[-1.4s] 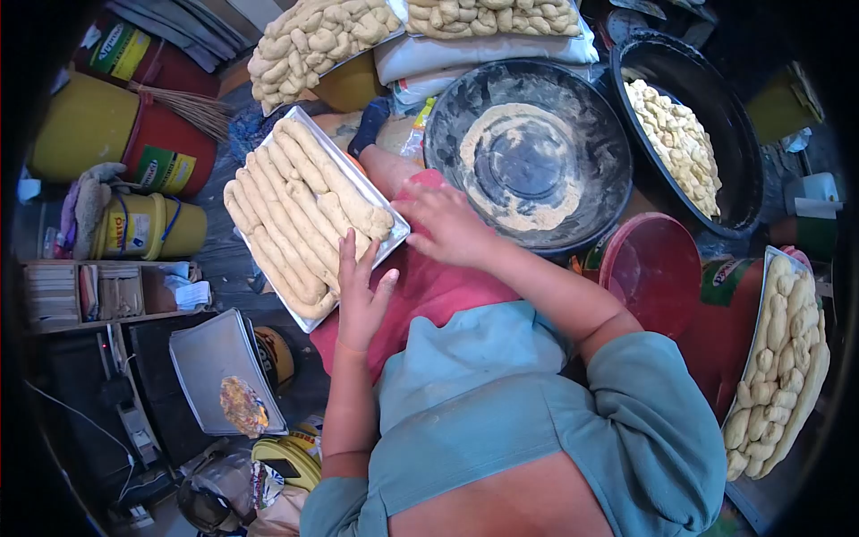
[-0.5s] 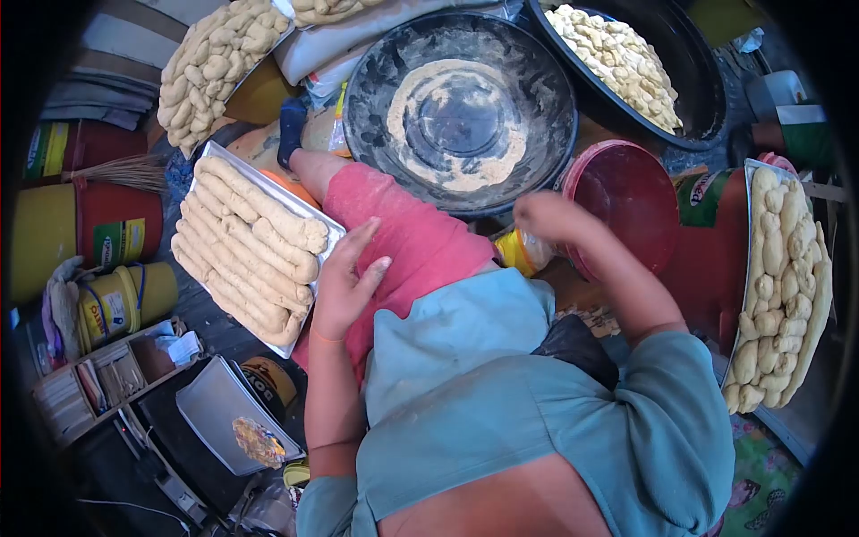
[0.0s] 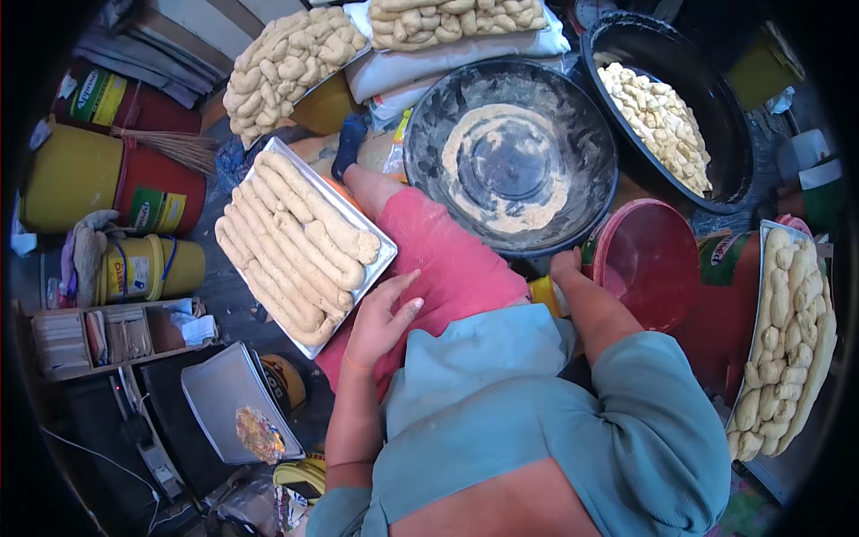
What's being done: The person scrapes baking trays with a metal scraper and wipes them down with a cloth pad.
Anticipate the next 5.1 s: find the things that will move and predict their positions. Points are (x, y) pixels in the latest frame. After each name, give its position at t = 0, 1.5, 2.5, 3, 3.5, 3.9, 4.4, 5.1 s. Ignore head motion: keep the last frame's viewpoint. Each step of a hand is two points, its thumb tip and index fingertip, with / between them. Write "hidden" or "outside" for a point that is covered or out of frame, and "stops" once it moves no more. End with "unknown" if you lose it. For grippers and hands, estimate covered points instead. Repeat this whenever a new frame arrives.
yellow and orange bread crumb bag: (548, 295) (484, 318) (667, 94) (765, 155) (747, 172) (744, 183) (742, 143) (689, 140)
left hand: (420, 303)/(415, 273) (477, 287)/(477, 268) (452, 193)/(474, 176) (490, 175)/(508, 173) (471, 177)/(492, 174) (444, 183)/(470, 177) (438, 186)/(462, 181) (433, 195)/(455, 189)
right hand: (553, 263)/(556, 261) (492, 275)/(499, 265) (686, 150)/(685, 122) (766, 180)/(770, 170) (750, 194)/(752, 186) (748, 197)/(747, 188) (753, 154)/(752, 144) (699, 169)/(693, 150)

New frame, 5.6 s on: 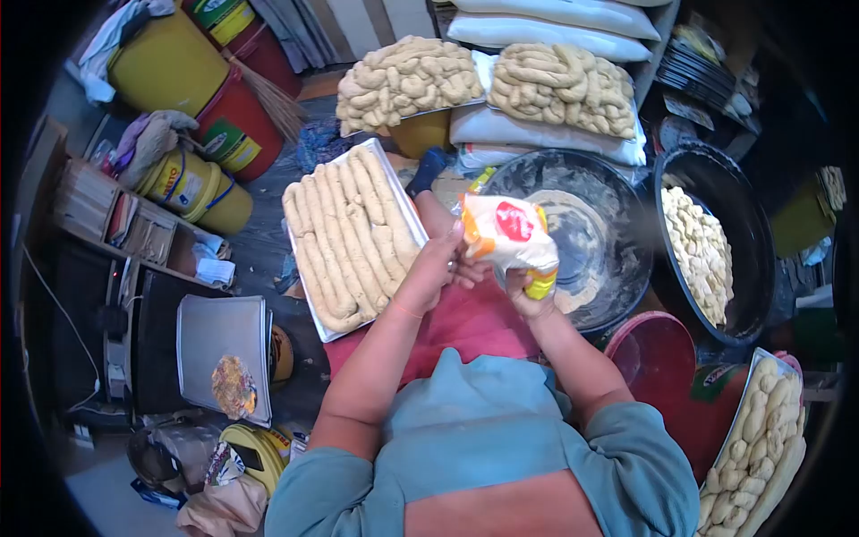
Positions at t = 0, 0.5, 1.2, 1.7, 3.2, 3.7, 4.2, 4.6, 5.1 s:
yellow and orange bread crumb bag: (510, 238) (426, 279) (394, 323) (461, 339) hidden hidden hidden hidden hidden
dark square metal scraper: hidden hidden hidden hidden (349, 468) (349, 468) (355, 466) (331, 456) (312, 388)
left hand: (457, 223)/(478, 250) (374, 284)/(382, 298) (409, 332)/(406, 351) (469, 373)/(453, 370) (281, 425)/(276, 416) (315, 472)/(297, 471) (339, 470)/(323, 459) (321, 468)/(314, 465) (277, 425)/(261, 414)
right hand: (549, 247)/(523, 237) (477, 273)/(446, 275) (427, 313)/(412, 283) (492, 352)/(475, 344) (390, 314)/(375, 300) (302, 415)/(291, 410) (308, 420)/(299, 417) (316, 421)/(304, 412) (301, 394)/(289, 380)

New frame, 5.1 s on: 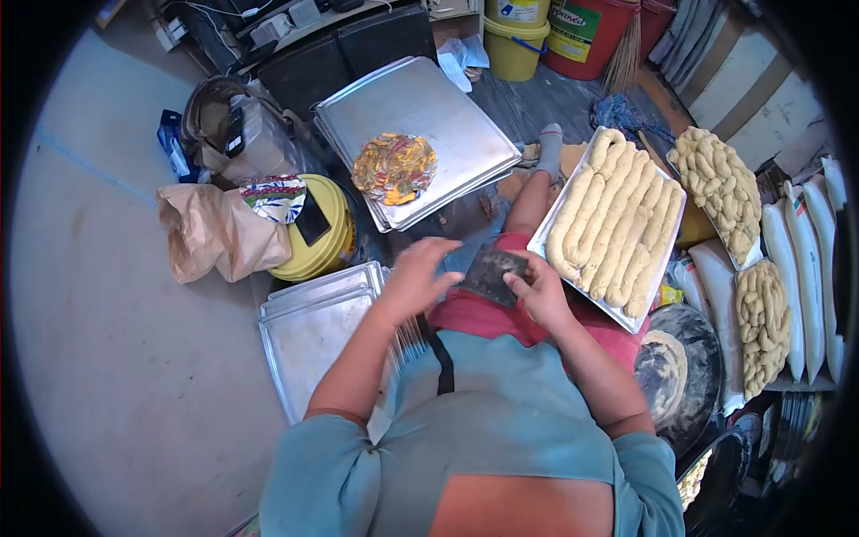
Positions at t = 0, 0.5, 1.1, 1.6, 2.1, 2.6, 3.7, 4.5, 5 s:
dark square metal scraper: (493, 274) (506, 267) (515, 269) (521, 265) (537, 258) (568, 265) (455, 245) (591, 250) (591, 250)
empty metal baking tray: (325, 360) (335, 360) (331, 365) (328, 381) (274, 377) (344, 301) (410, 295) (383, 294) (395, 279)
left hand: (460, 275)/(457, 246) (376, 297)/(362, 288) (370, 303)/(357, 302) (328, 283)/(320, 297) (93, 357)/(120, 358) (142, 456)/(141, 389) (276, 415)/(311, 353) (249, 417)/(275, 360) (259, 371)/(291, 319)
right hand: (505, 277)/(506, 254) (522, 269)/(525, 251) (532, 272)/(533, 254) (539, 267)/(540, 251) (555, 262)/(556, 245) (578, 280)/(590, 269) (468, 259)/(454, 233) (412, 195)/(399, 183) (424, 170)/(394, 153)

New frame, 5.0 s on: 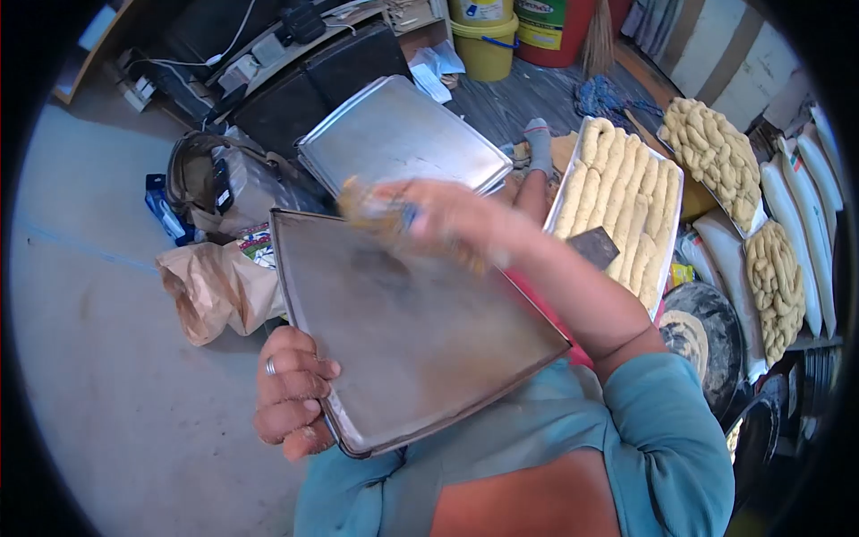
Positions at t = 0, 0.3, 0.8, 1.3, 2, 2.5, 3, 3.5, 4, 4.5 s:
dark square metal scraper: (593, 250) (593, 250) (593, 250) (593, 250) (593, 250) (593, 250) (593, 250) (593, 250) (582, 250) (443, 366)
round multicolored cloth pad: (396, 223) (414, 283) (463, 363) (453, 333) (568, 353) (527, 239) (566, 164) (655, 233) stops
empty metal baking tray: (403, 329) (418, 344) (468, 326) (514, 358) (521, 359) (414, 320) (378, 261) (407, 285) (418, 291) (442, 306)
left hand: (293, 458)/(310, 406) (324, 489)/(339, 425) (278, 463)/(305, 408) outside/(408, 500) (399, 429)/(389, 383) (286, 354)/(283, 299) (198, 252)/(228, 222) (270, 282)/(293, 261) (312, 293)/(298, 248) (360, 300)/(313, 213)
right hand: (412, 228)/(379, 206) (411, 315)/(397, 263) (453, 428)/(426, 368) (382, 400)/(330, 336) (568, 388)/(550, 353) (528, 248)/(508, 205) (563, 165)/(544, 139) (611, 243)/(631, 198) (590, 260)/(594, 241) (462, 402)/(449, 344)

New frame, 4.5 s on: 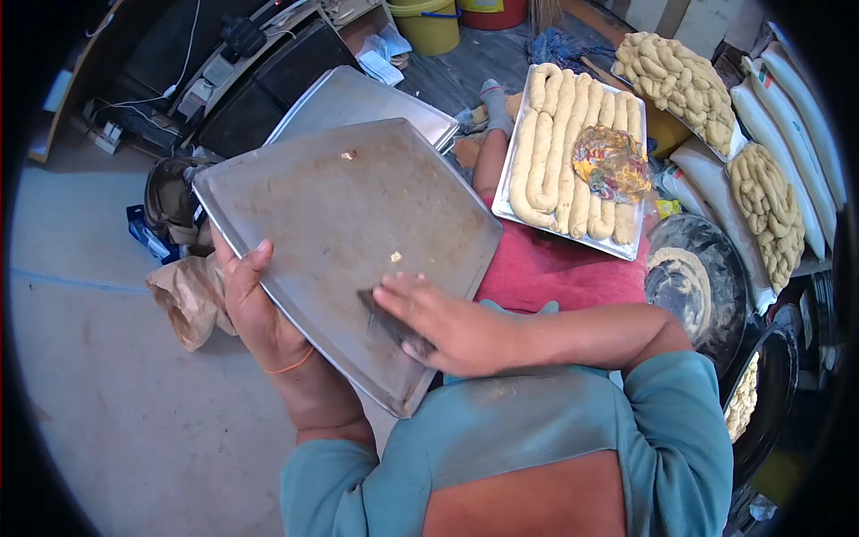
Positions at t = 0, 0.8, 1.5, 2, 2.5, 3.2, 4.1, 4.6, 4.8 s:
dark square metal scraper: (389, 317) (455, 218) (387, 194) (417, 149) (457, 165) (548, 172) stops
round multicolored cloth pad: (611, 164) (611, 164) (611, 164) (611, 164) (611, 164) (608, 144) (404, 146) (336, 292) (427, 241)
empty metal baking tray: (356, 248) (350, 262) (344, 252) (347, 250) (360, 244) (349, 250) (339, 250) (360, 233) (355, 241)
left hand: (270, 249)/(236, 190) (276, 274)/(231, 212) (278, 288)/(236, 229) (276, 304)/(234, 247) (276, 313)/(233, 263) (274, 274)/(238, 216) (281, 255)/(246, 200) (265, 229)/(250, 190) (274, 249)/(244, 196)
right hand: (409, 350)/(381, 290) (452, 226)/(460, 210) (380, 195)/(388, 169) (404, 149)/(416, 149) (455, 158)/(454, 154) (613, 149)/(622, 142) (386, 121)/(409, 106) (346, 355)/(302, 306) (420, 272)/(405, 226)

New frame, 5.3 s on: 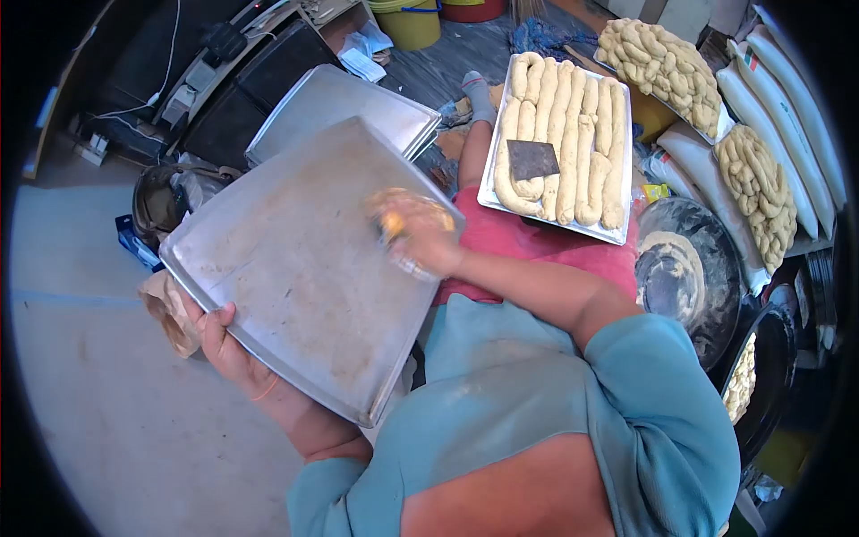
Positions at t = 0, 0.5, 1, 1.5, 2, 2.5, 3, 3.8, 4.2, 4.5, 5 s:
round multicolored cloth pad: (411, 228) (307, 191) (347, 41) (346, 273) (416, 242) (448, 128) (446, 139) (453, 131) (445, 121) (343, 112) (336, 117)
empty metal baking tray: (318, 262) (294, 264) (273, 254) (260, 213) (288, 195) (358, 178) (343, 170) (332, 136) (337, 141) stops
left hand: (227, 310)/(192, 263) (206, 376)/(163, 324) (239, 431)/(181, 410) (181, 344)/(129, 292) (195, 322)/(167, 291) (309, 322)/(311, 294) (314, 287)/(311, 264) (323, 215)/(319, 200) (334, 216)/(337, 214) (329, 168)/(325, 161) (373, 124)/(364, 114)
right hand: (391, 244)/(388, 204) (297, 220)/(278, 172) (333, 45)/outside (370, 307)/(333, 276) (416, 186)/(383, 201) (437, 126)/(434, 132) (458, 117)/(453, 121) (471, 118)/(469, 117) (464, 112)/(464, 111) (355, 146)/(359, 114) (380, 169)/(382, 137)

